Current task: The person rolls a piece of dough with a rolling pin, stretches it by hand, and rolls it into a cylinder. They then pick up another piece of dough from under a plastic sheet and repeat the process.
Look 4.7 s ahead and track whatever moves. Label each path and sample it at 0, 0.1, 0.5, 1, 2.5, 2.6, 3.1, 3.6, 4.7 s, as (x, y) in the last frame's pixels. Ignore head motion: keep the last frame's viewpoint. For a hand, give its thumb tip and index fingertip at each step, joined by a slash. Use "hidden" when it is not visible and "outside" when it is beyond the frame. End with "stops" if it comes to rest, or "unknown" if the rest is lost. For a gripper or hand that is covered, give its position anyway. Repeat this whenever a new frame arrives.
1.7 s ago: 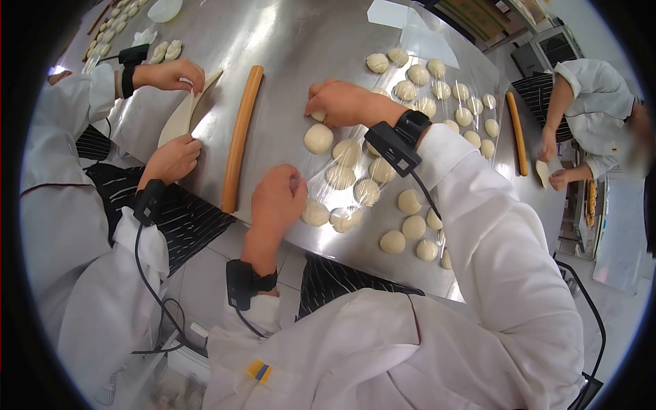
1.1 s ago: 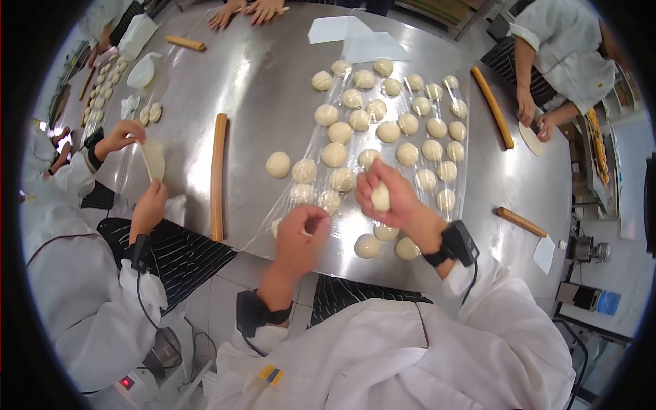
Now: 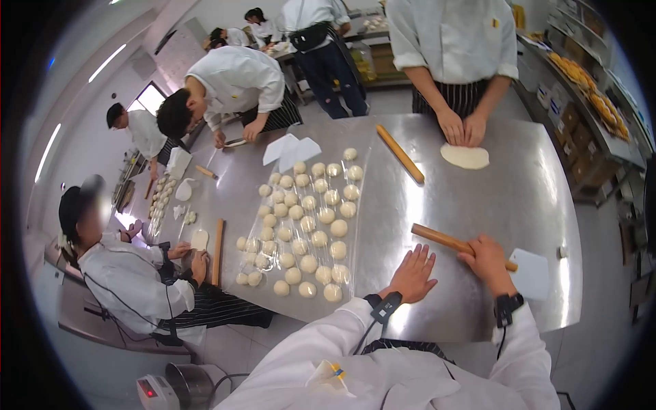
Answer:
piece of white dough: hidden hidden hidden hidden (426, 292) (451, 301) (433, 296) (419, 292) hidden
wooden rolling pin: (463, 247) (458, 255) (479, 279) (481, 289) (471, 369) (462, 362) (532, 296) (531, 270) (491, 289)
left hand: (434, 281)/(431, 254) (436, 271)/(429, 245) (431, 269)/(430, 249) (449, 303)/(443, 275) (429, 298)/(426, 269) (434, 303)/(435, 276) (510, 251)/(494, 258) (420, 268)/(420, 239) (438, 299)/(436, 273)
right hand: (461, 257)/(469, 249) (463, 269)/(473, 262) (480, 287)/(488, 288) (477, 290)/(484, 292) (428, 292)/(431, 278) (417, 298)/(420, 283) (445, 280)/(449, 264) (529, 276)/(538, 262) (494, 297)/(501, 285)

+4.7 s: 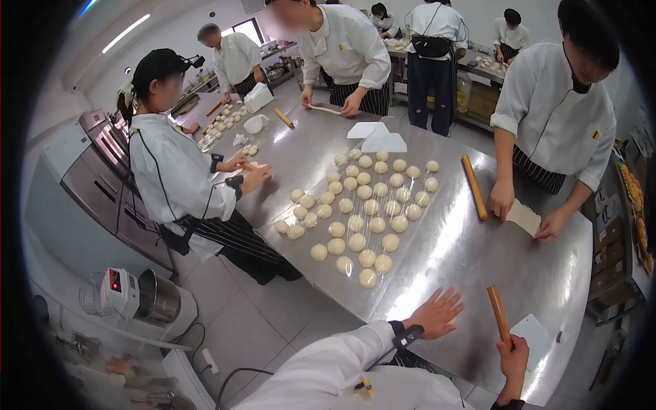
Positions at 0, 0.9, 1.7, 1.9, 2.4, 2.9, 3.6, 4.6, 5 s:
piece of white dough: hidden (444, 314) (446, 309) (451, 308) (448, 307) (452, 302) stops
wooden rolling pin: (505, 334) (454, 321) (460, 300) (458, 302) (452, 310) (467, 282) (446, 319) (464, 276) (448, 318)
left hand: (454, 326)/(462, 303) (430, 322)/(434, 296) (433, 295)/(438, 282) (426, 297)/(433, 284) (432, 309)/(433, 281) (458, 253)/(453, 237) (416, 320)/(420, 305) (439, 273)/(442, 262) (415, 318)/(421, 301)
right hand: (499, 346)/(508, 339) (454, 326)/(471, 310) (473, 314)/(482, 304) (474, 317)/(484, 306) (464, 322)/(477, 309) (494, 266)/(501, 262) (461, 335)/(469, 321) (477, 290)/(484, 282) (462, 331)/(473, 319)

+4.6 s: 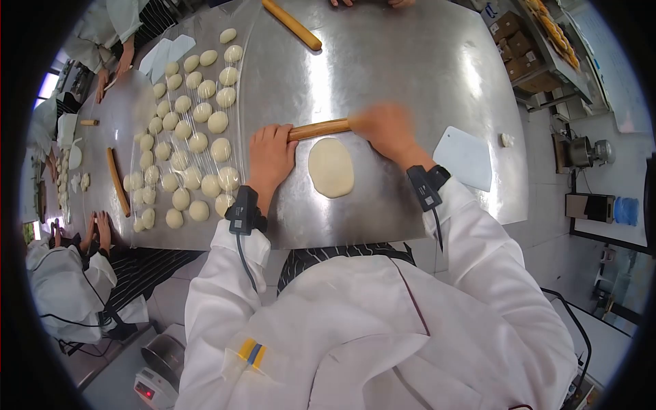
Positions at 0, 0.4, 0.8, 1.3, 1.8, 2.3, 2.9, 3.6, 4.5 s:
wooden rolling pin: (328, 127) (340, 189) (333, 170) (330, 127) (333, 164) (331, 152) (320, 120) (416, 138) (419, 140)
left hand: (295, 143)/(289, 128) (301, 214)/(292, 192) (306, 173)/(286, 146) (280, 100)/(268, 91) (289, 189)/(282, 172) (302, 156)/(283, 133) (300, 135)/(285, 119) (317, 178)/(302, 150) (338, 117)/(322, 93)
right hand: (357, 133)/(361, 118) (369, 192)/(374, 172) (354, 154)/(360, 125) (354, 71)/(358, 67) (375, 164)/(378, 143) (352, 132)/(360, 104) (349, 118)/(348, 101) (435, 172)/(442, 159) (436, 177)/(446, 162)

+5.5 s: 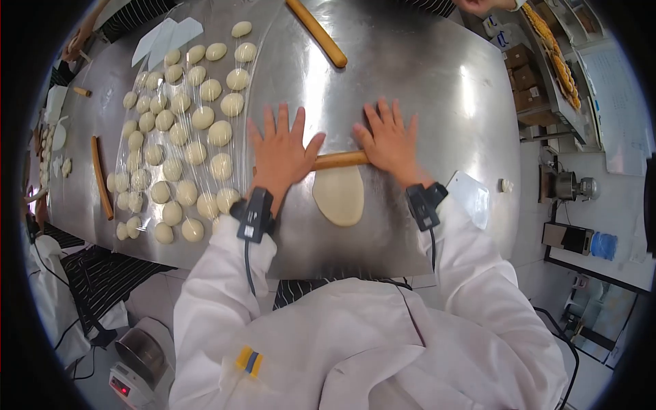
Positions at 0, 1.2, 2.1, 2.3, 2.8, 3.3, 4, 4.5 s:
wooden rolling pin: (333, 160) (334, 135) (350, 189) (344, 166) (337, 139) (347, 212) (338, 156) (339, 151)
left hand: (314, 136)/(299, 111) (305, 105)/(291, 91) (318, 207)/(305, 172) (313, 155)/(298, 125) (304, 152)/(300, 135) (311, 229)/(306, 210) (308, 119)/(288, 98) (294, 166)/(289, 149)
right hand: (355, 130)/(368, 106) (369, 102)/(380, 89) (373, 190)/(389, 161) (369, 144)/(383, 120) (361, 146)/(369, 131) (374, 219)/(383, 196) (368, 109)/(381, 90) (378, 157)/(383, 138)

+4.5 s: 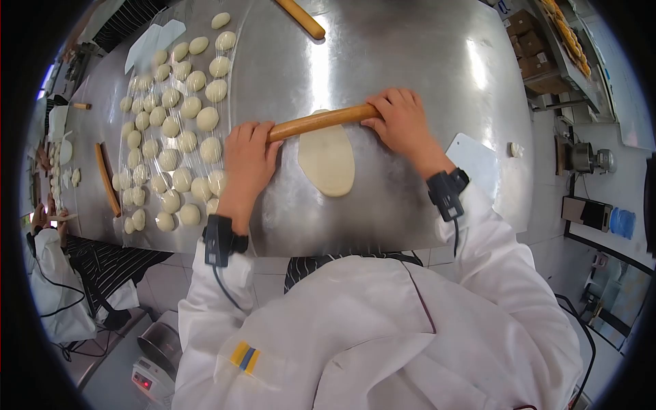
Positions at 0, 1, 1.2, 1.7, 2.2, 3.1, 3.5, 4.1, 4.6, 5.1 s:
wooden rolling pin: (322, 120) (313, 105) (295, 91) (319, 89) (379, 174) (489, 228) (549, 278) (487, 266) (427, 256) (477, 235)
left hand: (277, 141)/(270, 124) (275, 74)/(256, 60) (283, 119)/(266, 95) (266, 111)/(265, 98) (287, 190)/(278, 176) (385, 306)/(378, 304) (377, 273)/(365, 259) (333, 234)/(310, 222) (291, 222)/(273, 208) (308, 127)/(303, 112)
right hand: (365, 123)/(368, 103) (353, 48)/(363, 41) (353, 92)/(356, 74) (361, 88)/(361, 80) (393, 184)/(399, 170) (451, 211)/(463, 195) (477, 214)/(484, 204) (443, 223)/(446, 213) (402, 207)/(402, 195) (333, 124)/(333, 107)

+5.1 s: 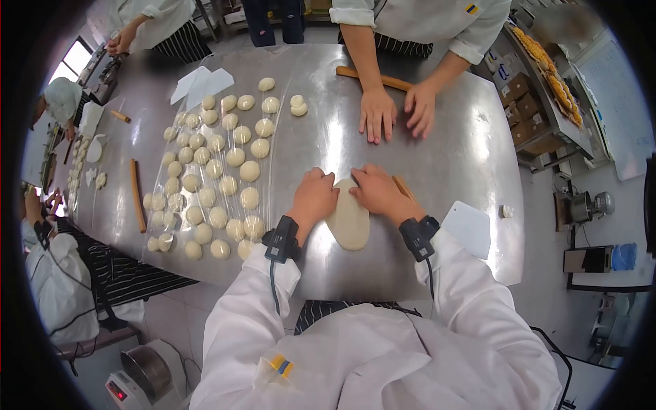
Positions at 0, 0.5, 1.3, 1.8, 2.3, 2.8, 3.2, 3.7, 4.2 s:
piece of white dough: (348, 215) (350, 221) (363, 246) (367, 218) (369, 186) (368, 194) stops
left hand: (335, 191)/(331, 179) (341, 188)/(341, 181) (348, 238)/(343, 225) (363, 198)/(359, 189) (363, 211)/(363, 203) (356, 234)/(361, 230) (357, 245)/(362, 233) (358, 261)/(359, 233) (366, 255)/(365, 225)
right hand: (355, 191)/(356, 177) (352, 188)/(354, 181) (371, 235)/(364, 230) (376, 198)/(375, 193) (382, 214)/(381, 209) (380, 233)/(376, 225) (378, 248)/(375, 231) (373, 265)/(380, 231) unknown

